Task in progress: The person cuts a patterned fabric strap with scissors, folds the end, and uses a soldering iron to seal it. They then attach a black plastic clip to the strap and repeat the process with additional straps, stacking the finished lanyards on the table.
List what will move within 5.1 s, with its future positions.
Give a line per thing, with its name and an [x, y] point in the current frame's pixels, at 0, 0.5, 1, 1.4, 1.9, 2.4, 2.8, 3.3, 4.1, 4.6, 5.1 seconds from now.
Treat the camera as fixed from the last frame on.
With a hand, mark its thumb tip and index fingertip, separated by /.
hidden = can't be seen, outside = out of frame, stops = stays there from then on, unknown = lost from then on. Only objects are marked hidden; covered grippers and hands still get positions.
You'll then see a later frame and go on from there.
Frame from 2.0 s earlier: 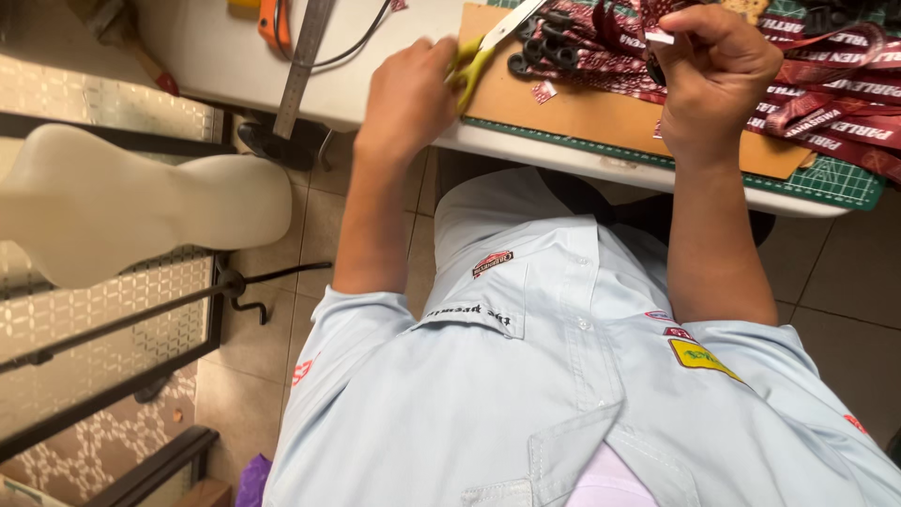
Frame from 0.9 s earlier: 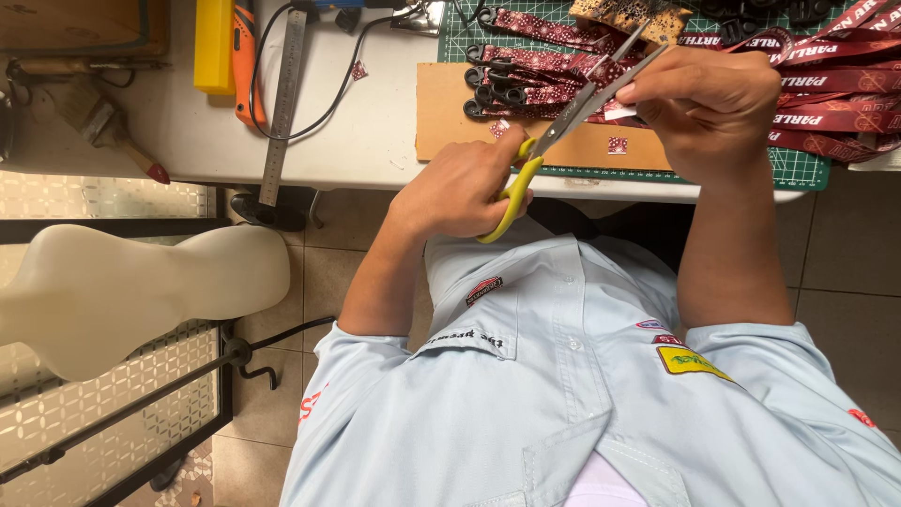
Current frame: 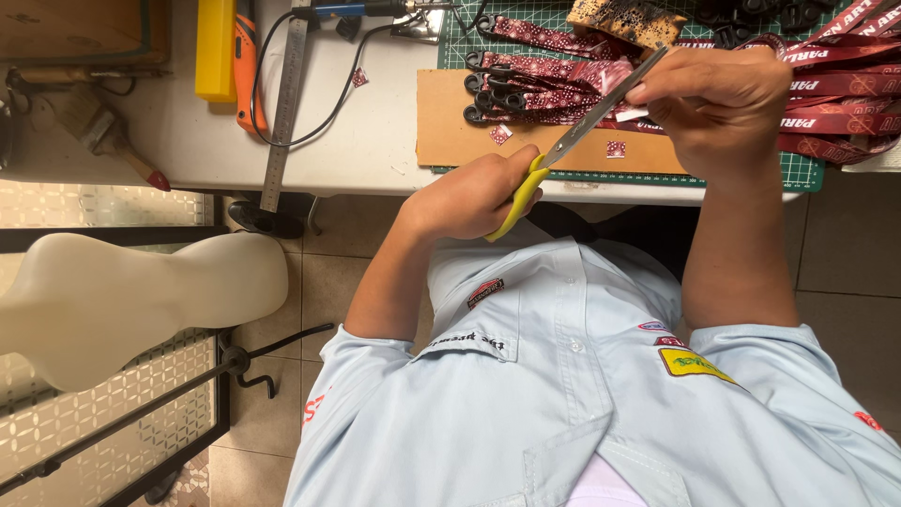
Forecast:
yellow-green handled scissors: [558, 151] [432, 121] [441, 108] [453, 104] [374, 127] stops
blue and black soldering iron: [380, 8] hidden hidden hidden hidden hidden hidden hidden [500, 30] [519, 55] [518, 52]
maroon patterned strap with black clip: [624, 87] [623, 45] [602, 42] [606, 41] [580, 54] [571, 47] [588, 56] [595, 60] [599, 33] [597, 46] [597, 43]
left hand: [538, 195]/[527, 180] [411, 145]/[411, 108] [411, 130]/[410, 114] [419, 139]/[419, 125] [567, 75]/[574, 47] [562, 65]/[565, 44] [574, 82]/[583, 62] [468, 67]/[475, 35] [472, 54]/[473, 20] [500, 77]/[504, 40] [496, 78]/[499, 41]
right hand: [639, 89]/[644, 94] [648, 57]/[651, 57] [603, 57]/[620, 29] [618, 55]/[628, 33] [587, 70]/[604, 53] [583, 75]/[589, 53] [591, 70]/[613, 44] [614, 74]/[612, 70] [621, 52]/[619, 51] [611, 53]/[616, 51] [620, 58]/[617, 53]

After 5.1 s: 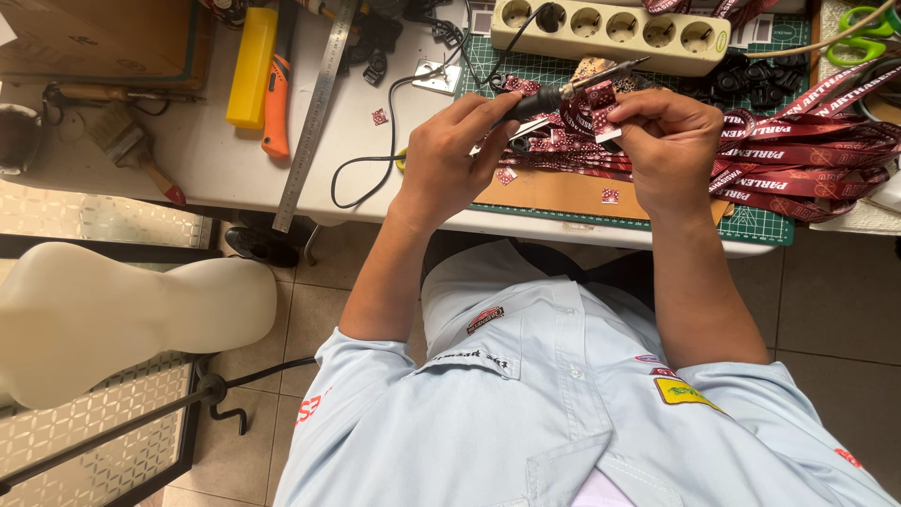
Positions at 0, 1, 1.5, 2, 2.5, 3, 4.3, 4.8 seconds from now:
blue and black soldering iron: [541, 103] [548, 109] [546, 110] [534, 105] [393, 61] [415, 60] stops
maroon patterned strap with black clip: [600, 104] [602, 115] [604, 114] [603, 107] [609, 108] [596, 109] [592, 122] [587, 124]
left hand: [515, 124]/[521, 94] [517, 133]/[523, 102] [517, 135]/[520, 104] [505, 126]/[508, 92] [389, 71]/[380, 55] [534, 129]/[530, 81] [575, 141]/[583, 124] [570, 135]/[579, 117]
right hand: [619, 118]/[617, 114] [619, 121]/[620, 116] [621, 121]/[620, 118] [626, 121]/[624, 116] [626, 122]/[628, 119] [609, 123]/[612, 119] [591, 134]/[605, 119] [584, 142]/[607, 111]

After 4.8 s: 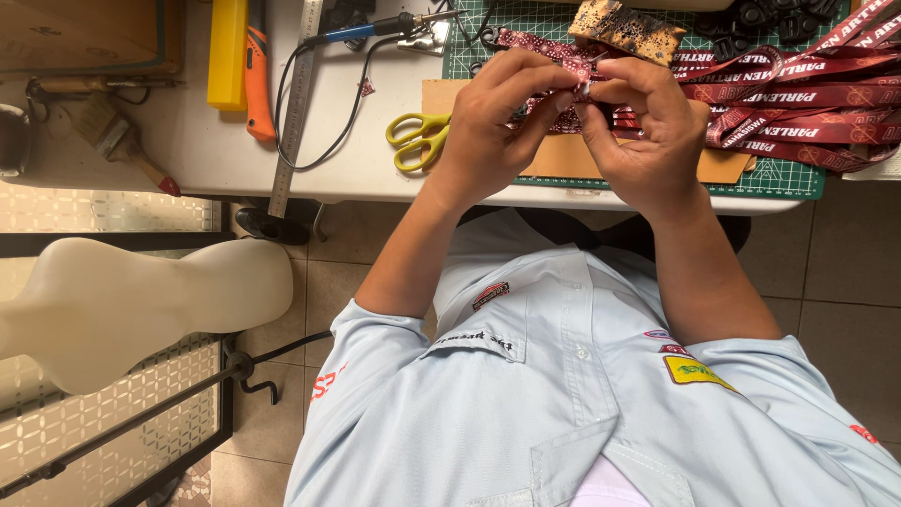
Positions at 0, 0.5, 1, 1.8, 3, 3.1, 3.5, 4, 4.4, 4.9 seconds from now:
maroon patterned strap with black clip: [583, 85] [583, 84] [582, 79] [586, 75] [599, 95] [594, 100] [590, 118] [587, 102] [590, 107] [611, 123]
left hand: [564, 98]/[571, 78] [568, 103]/[574, 85] [568, 99]/[570, 76] [569, 97]/[573, 75] [575, 122]/[584, 110] [575, 124]/[582, 116] [583, 141]/[583, 111] [562, 104]/[575, 87] [573, 125]/[578, 107] [587, 144]/[594, 111]
right hand: [582, 104]/[605, 67] [581, 107]/[599, 79] [584, 103]/[601, 68] [598, 93]/[603, 80] [593, 115]/[602, 100] [596, 113]/[603, 109] [597, 112]/[608, 123] [600, 106]/[605, 109] [606, 109]/[608, 111] [603, 123]/[608, 122]

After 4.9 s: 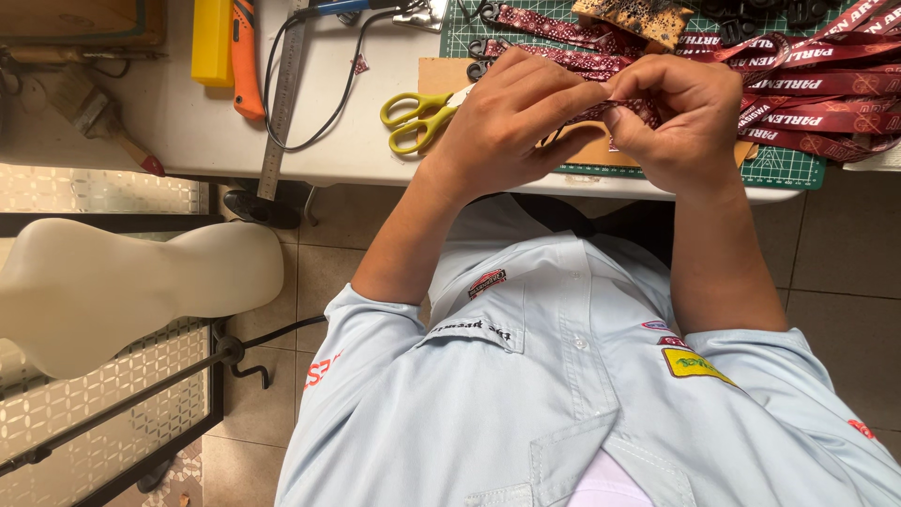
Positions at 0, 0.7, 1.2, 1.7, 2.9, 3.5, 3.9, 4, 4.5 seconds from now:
maroon patterned strap with black clip: [619, 107] [615, 111] [613, 115] [613, 116] [606, 65] [615, 40] [612, 36] [612, 38] [619, 42]
left hand: [594, 129]/[604, 92] [579, 109]/[585, 91] [578, 112]/[583, 95] [580, 115]/[582, 87] [581, 86]/[572, 67] [586, 70]/[574, 60] [584, 71]/[576, 61] [587, 72]/[578, 66] [593, 79]/[587, 44]
right hand: [610, 107]/[615, 106] [586, 128]/[603, 86] [580, 127]/[600, 96] [579, 131]/[597, 96] [606, 85]/[641, 80] [607, 70]/[632, 56] [607, 89]/[605, 81] [626, 72]/[624, 70] [618, 63]/[666, 34]

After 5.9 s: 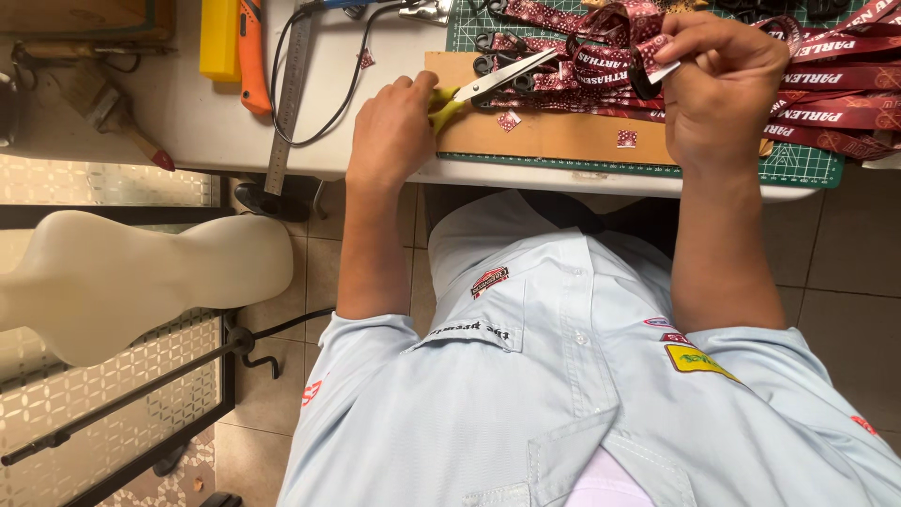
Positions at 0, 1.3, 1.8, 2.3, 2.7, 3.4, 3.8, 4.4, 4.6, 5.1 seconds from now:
yellow-green handled scissors: [465, 94] [584, 123] [582, 131] [583, 131] [576, 139] [412, 99] [368, 129] stops
blue and black soldering iron: [355, 3] [355, 3] [355, 3] [355, 3] [355, 3] hidden hidden hidden hidden outside
maroon patterned strap with black clip: [649, 48] [670, 81] [665, 77] [657, 80] [668, 80] [684, 39] [636, 57] [619, 89] [627, 78] [644, 77]
left hand: [430, 112]/[429, 83] [542, 176]/[550, 129] [542, 188]/[540, 151] [539, 188]/[539, 155] [543, 184]/[537, 163] [380, 134]/[385, 86] [459, 81]/[462, 51] [594, 91]/[604, 69] [539, 72]/[531, 34] outside
right hand: [671, 65]/[671, 56] [697, 93]/[690, 83] [684, 94]/[688, 85] [677, 96]/[679, 88] [687, 92]/[692, 79] [699, 52]/[703, 47] [658, 69]/[660, 68] [624, 77]/[631, 99] [639, 70]/[643, 89] [657, 61]/[659, 86]

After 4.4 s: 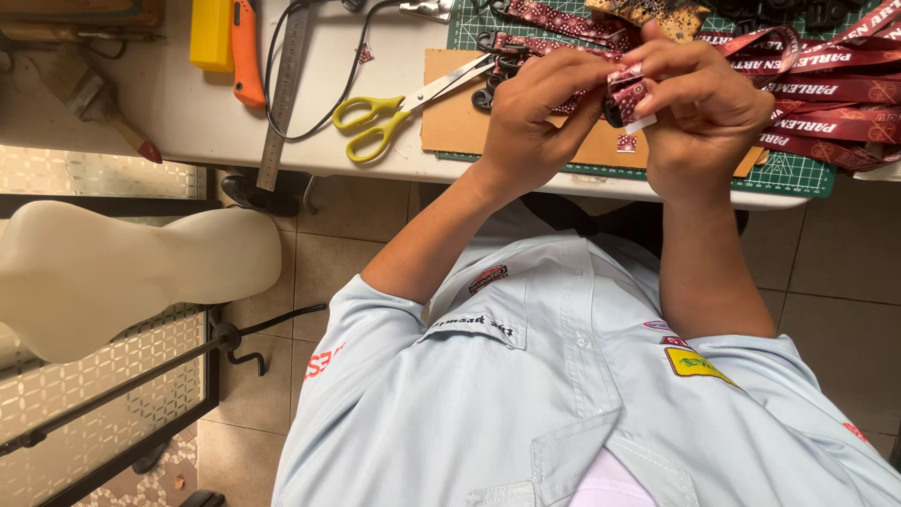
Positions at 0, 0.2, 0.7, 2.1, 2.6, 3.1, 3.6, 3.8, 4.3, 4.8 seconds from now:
blue and black soldering iron: hidden hidden outside [583, 60] [587, 65] [584, 64] [579, 66] [579, 65] [587, 65] outside
maroon patterned strap with black clip: [628, 93] [636, 82] [652, 82] [673, 69] [669, 75] [677, 73] [671, 74] [670, 75] [663, 81] [676, 62]
left hand: [603, 94]/[614, 73] [547, 74]/[541, 36] outside [520, 95]/[539, 56] [521, 98]/[544, 58] [519, 98]/[539, 58] [517, 99]/[536, 60] [516, 100]/[537, 61] [521, 97]/[546, 58] outside
right hand: [633, 81]/[640, 103] [648, 75]/[651, 94] [665, 66]/[667, 91] [695, 59]/[689, 78] [691, 71]/[686, 86] [699, 69]/[697, 81] [694, 61]/[690, 81] [691, 67]/[687, 82] [688, 62]/[680, 83] [694, 61]/[695, 75]

